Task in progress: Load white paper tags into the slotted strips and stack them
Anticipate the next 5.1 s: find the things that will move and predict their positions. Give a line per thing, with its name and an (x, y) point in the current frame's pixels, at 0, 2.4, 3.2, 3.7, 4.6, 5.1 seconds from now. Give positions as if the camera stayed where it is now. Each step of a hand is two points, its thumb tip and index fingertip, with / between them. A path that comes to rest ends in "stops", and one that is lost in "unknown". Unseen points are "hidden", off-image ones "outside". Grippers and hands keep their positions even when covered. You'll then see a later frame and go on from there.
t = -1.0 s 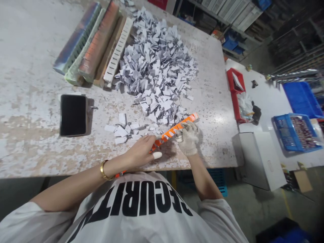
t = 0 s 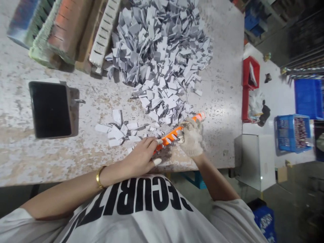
orange slotted strip: (160, 146) hidden (153, 153) (151, 152) (151, 164) (155, 158)
white paper tag: hidden hidden hidden hidden (178, 154) (177, 164)
left hand: (158, 158)/(162, 147) (162, 164)/(147, 166) (157, 153)/(152, 152) (151, 149)/(154, 148) (179, 167)/(171, 157) (180, 174)/(162, 169)

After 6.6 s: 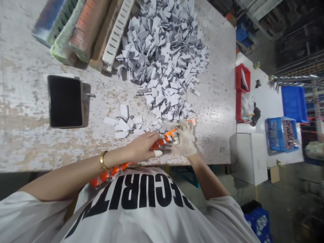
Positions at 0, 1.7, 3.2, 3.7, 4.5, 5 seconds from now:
orange slotted strip: (157, 144) (153, 152) (151, 151) (154, 150) (158, 149) (162, 147)
white paper tag: hidden (171, 137) (182, 142) (180, 145) (182, 145) (181, 152)
left hand: (156, 151)/(159, 145) (170, 140)/(160, 142) (181, 152)/(172, 148) (182, 148)/(172, 152) (182, 150)/(178, 144) (181, 154)/(176, 152)
right hand: (173, 135)/(172, 131) (184, 127)/(173, 129) (171, 138)/(171, 129) unknown

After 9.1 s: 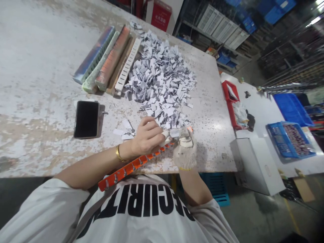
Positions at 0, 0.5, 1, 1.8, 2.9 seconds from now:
orange slotted strip: hidden (155, 153) (155, 153) hidden (162, 146)
white paper tag: (175, 133) (175, 134) (177, 143) (177, 149) hidden
left hand: (165, 139)/(159, 144) (175, 138)/(167, 139) (178, 145)/(163, 146) (179, 147)/(172, 148) (170, 154)/(163, 148)

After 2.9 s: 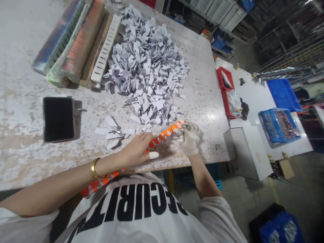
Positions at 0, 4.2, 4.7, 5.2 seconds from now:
orange slotted strip: (151, 144) (155, 159) (158, 153) (161, 155)
left hand: (159, 153)/(152, 146) (113, 193)/(112, 182) (116, 186)/(118, 179) (115, 187)/(114, 188)
right hand: (180, 130)/(180, 130) (196, 134)/(193, 133) (189, 137)/(189, 138) (189, 137)/(190, 141)

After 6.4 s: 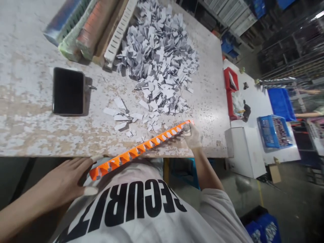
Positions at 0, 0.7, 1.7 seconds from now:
left hand: (94, 184)/(94, 167) (155, 128)/(157, 126) (153, 122)/(156, 120)
right hand: (185, 126)/(184, 130) (182, 125)/(184, 127) (180, 120)/(180, 117)

